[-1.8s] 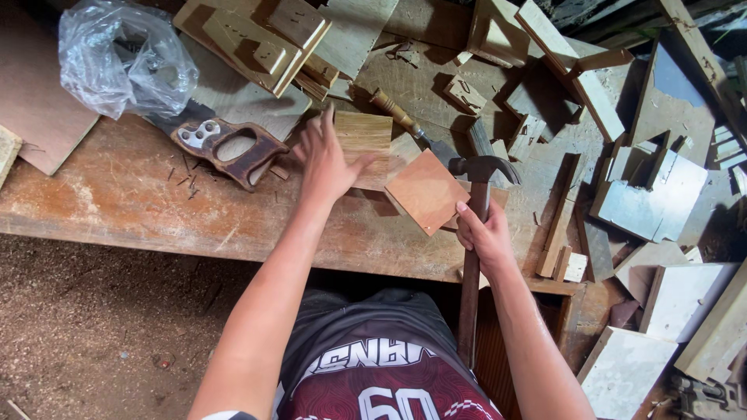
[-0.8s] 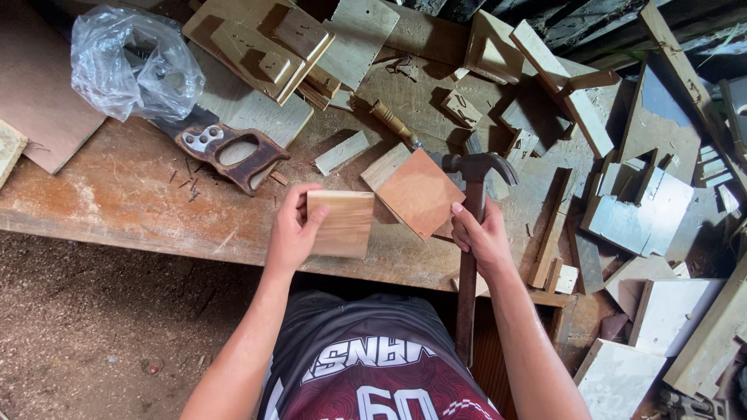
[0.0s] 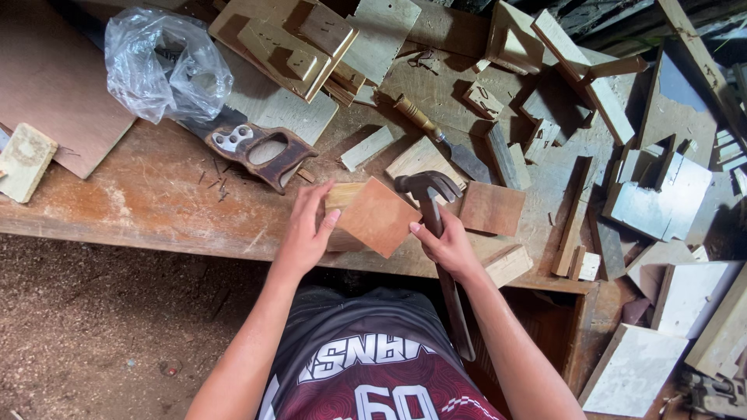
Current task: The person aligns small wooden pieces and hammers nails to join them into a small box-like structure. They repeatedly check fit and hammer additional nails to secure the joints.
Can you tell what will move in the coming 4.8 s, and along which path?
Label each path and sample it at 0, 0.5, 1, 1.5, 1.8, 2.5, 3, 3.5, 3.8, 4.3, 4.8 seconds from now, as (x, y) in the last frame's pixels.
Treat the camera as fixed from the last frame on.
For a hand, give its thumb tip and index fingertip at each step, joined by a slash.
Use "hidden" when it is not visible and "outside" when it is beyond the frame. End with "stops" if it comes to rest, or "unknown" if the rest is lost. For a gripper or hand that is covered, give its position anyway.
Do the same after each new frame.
claw hammer with dark brown handle: (442, 247) (424, 203) (471, 198) (457, 217) stops
reddish square plywood piece with a nail: (378, 217) (325, 211) (323, 217) (317, 218) (318, 214) (314, 215) (318, 222) (335, 226) (337, 225) (333, 210) (344, 214)
yellow-grained square wood piece: (347, 215) (379, 212) (379, 212) (375, 211) (365, 216) (388, 205) (394, 222) (386, 239) (390, 238) (381, 230) (387, 230)
left hand: (340, 212)/(330, 179) (311, 225)/(299, 208) (313, 237)/(298, 201) (310, 238)/(295, 203) (309, 233)/(292, 201) (306, 237)/(301, 207) (304, 234)/(304, 196) (332, 232)/(325, 177) (345, 253)/(333, 180) (337, 248)/(330, 169) (345, 253)/(341, 175)
right hand: (412, 227)/(418, 222) (419, 211)/(434, 200) (458, 178)/(481, 171) (366, 231)/(409, 195) (372, 231)/(403, 207) (397, 220)/(405, 207) (405, 231)/(413, 218) (398, 246)/(403, 231) (401, 247)/(404, 233) (391, 239)/(389, 226) (403, 242)/(393, 222)

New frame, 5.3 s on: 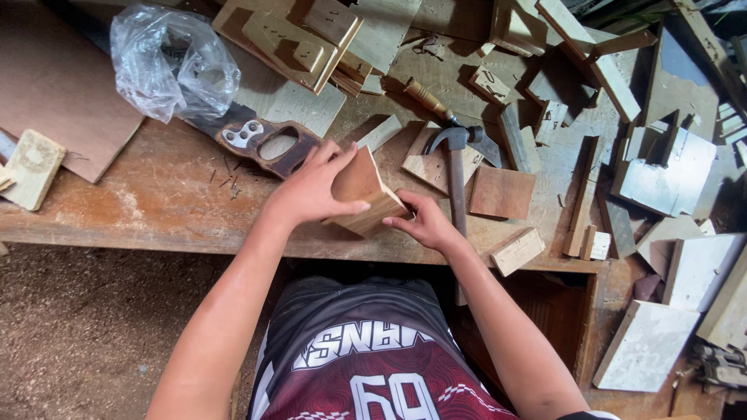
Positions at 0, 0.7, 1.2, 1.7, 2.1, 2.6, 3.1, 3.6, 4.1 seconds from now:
reddish square plywood piece with a nail: (354, 182) (368, 169) (360, 169) (363, 170) (365, 173) (367, 174) (363, 171) (359, 168) (355, 168)
yellow-grained square wood piece: (373, 211) (362, 204) (359, 205) (360, 205) (359, 207) (362, 208) (361, 207) (356, 204) (354, 205)
left hand: (365, 214)/(351, 145) (381, 207)/(374, 131) (372, 204)/(365, 133) (371, 206)/(369, 134) (373, 210)/(375, 138) (374, 210)/(373, 140) (369, 209)/(371, 136) (368, 204)/(361, 134) (362, 204)/(356, 134)
right hand: (384, 224)/(385, 207) (370, 210)/(372, 193) (368, 213)/(368, 197) (367, 212)/(366, 199) (367, 212)/(368, 196) (372, 211)/(378, 181) (376, 211)/(374, 188) (373, 206)/(372, 189) (372, 206)/(370, 188)

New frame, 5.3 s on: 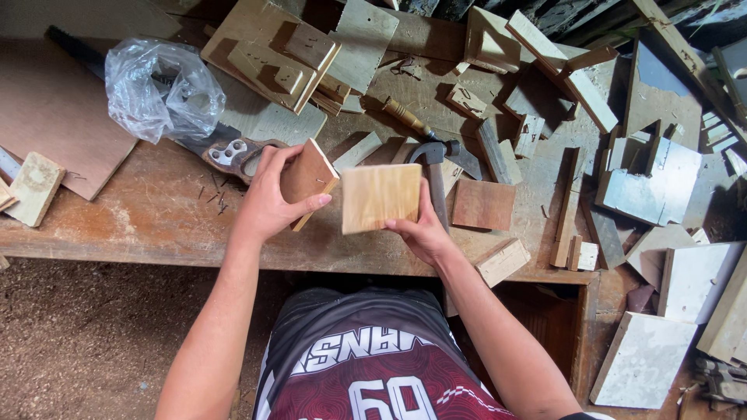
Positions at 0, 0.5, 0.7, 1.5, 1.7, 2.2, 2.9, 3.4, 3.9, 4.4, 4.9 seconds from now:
reddish square plywood piece with a nail: (308, 181) (332, 175) (338, 177) (356, 190) (358, 200) (353, 192) (338, 182) (353, 193) (360, 188) stops
yellow-grained square wood piece: (381, 198) (371, 197) (370, 200) (358, 222) (364, 229) (355, 222) (362, 221) (370, 221) (348, 222) stops
left hand: (331, 203)/(302, 148) (356, 198)/(323, 146) (360, 200)/(335, 151) (364, 227)/(356, 163) (367, 234)/(361, 166) (364, 224)/(354, 160) (359, 207)/(338, 151) (365, 226)/(353, 160) (371, 220)/(361, 155) (369, 214)/(362, 154) (365, 215)/(356, 153)
right hand: (390, 220)/(399, 181) (376, 220)/(379, 191) (368, 225)/(389, 183) (373, 229)/(378, 204) (375, 231)/(369, 209) (362, 226)/(362, 201) (364, 224)/(371, 206) (375, 226)/(382, 197) (368, 221)/(367, 203) stops

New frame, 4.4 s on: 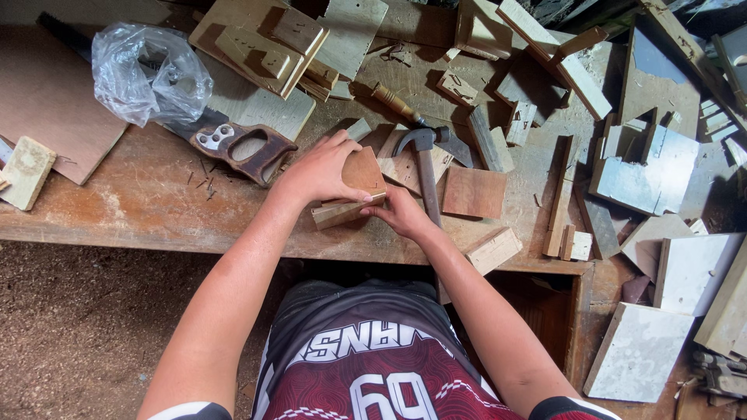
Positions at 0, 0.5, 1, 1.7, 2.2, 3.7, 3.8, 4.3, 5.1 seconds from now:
reddish square plywood piece with a nail: (356, 176) (353, 176) (353, 175) (353, 176) (351, 176) (309, 168) (313, 170) (319, 179) (343, 168)
yellow-grained square wood piece: (347, 212) (346, 212) (345, 213) (345, 213) (344, 213) (369, 174) (370, 173) (367, 187) (349, 206)
left hand: (365, 205)/(358, 144) (361, 205)/(352, 143) (361, 204)/(352, 146) (361, 206)/(354, 147) (362, 206)/(353, 146) (322, 160)/(305, 139) (324, 163)/(308, 142) (332, 176)/(318, 150) (367, 197)/(339, 139)
right hand: (362, 212)/(363, 196) (361, 212)/(362, 197) (361, 211)/(362, 196) (361, 213)/(363, 196) (361, 213)/(363, 196) (395, 182)/(393, 167) (395, 182)/(393, 166) (385, 196)/(393, 168) (364, 192)/(358, 188)

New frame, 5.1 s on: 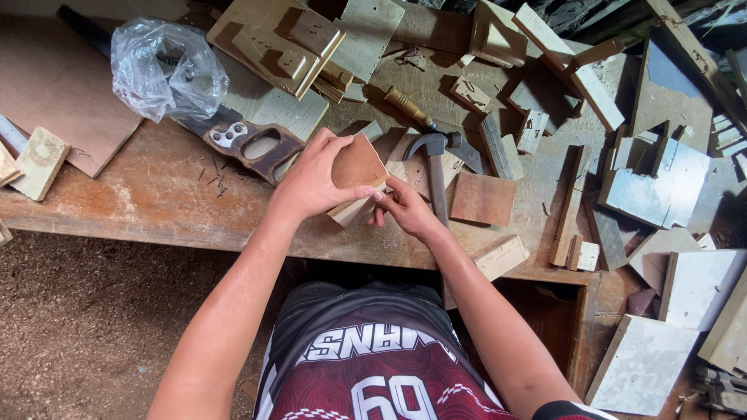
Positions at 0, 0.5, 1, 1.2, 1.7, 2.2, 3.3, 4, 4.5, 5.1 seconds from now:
reddish square plywood piece with a nail: (353, 168) (352, 172) (350, 173) (349, 172) (342, 172) (334, 174) (340, 172) (344, 163) (343, 157) (341, 155)
left hand: (376, 198)/(349, 140) (373, 203)/(342, 138) (368, 207)/(342, 141) (366, 207)/(338, 143) (359, 209)/(338, 141) (334, 209)/(332, 198) (333, 206)/(323, 188) (332, 198)/(326, 182) (331, 195)/(323, 180) (359, 190)/(362, 175)
right hand: (371, 193)/(365, 189) (370, 196)/(362, 182) (370, 201)/(375, 177) (377, 196)/(381, 166) (380, 192)/(374, 177) (377, 193)/(370, 179) (377, 191)/(374, 173) (378, 190)/(381, 176) stops

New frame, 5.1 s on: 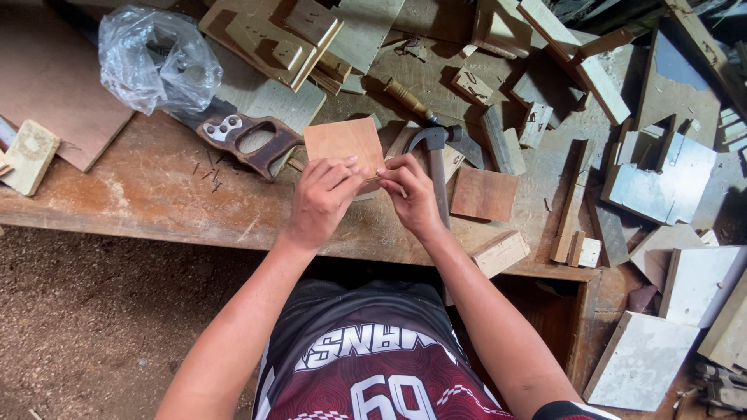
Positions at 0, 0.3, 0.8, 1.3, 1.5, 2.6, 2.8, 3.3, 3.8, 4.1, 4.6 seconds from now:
claw hammer with dark brown handle: (441, 201) (441, 201) (441, 201) (452, 192) (465, 216) (432, 223) (466, 230) (426, 232) (448, 236) (442, 230) (453, 246)
left hand: (361, 186)/(364, 170) (356, 190)/(366, 173) (360, 190)/(366, 177) (360, 193)/(365, 185) (362, 195)/(366, 185) (363, 199)/(360, 193) stops
right hand: (382, 181)/(383, 172) (379, 183)/(379, 174) (400, 186)/(427, 168) (441, 204)/(455, 202) (450, 232)/(452, 227) (433, 257)/(443, 252) (454, 262)/(458, 258) (430, 258)/(441, 251) (444, 268)/(452, 249) stops

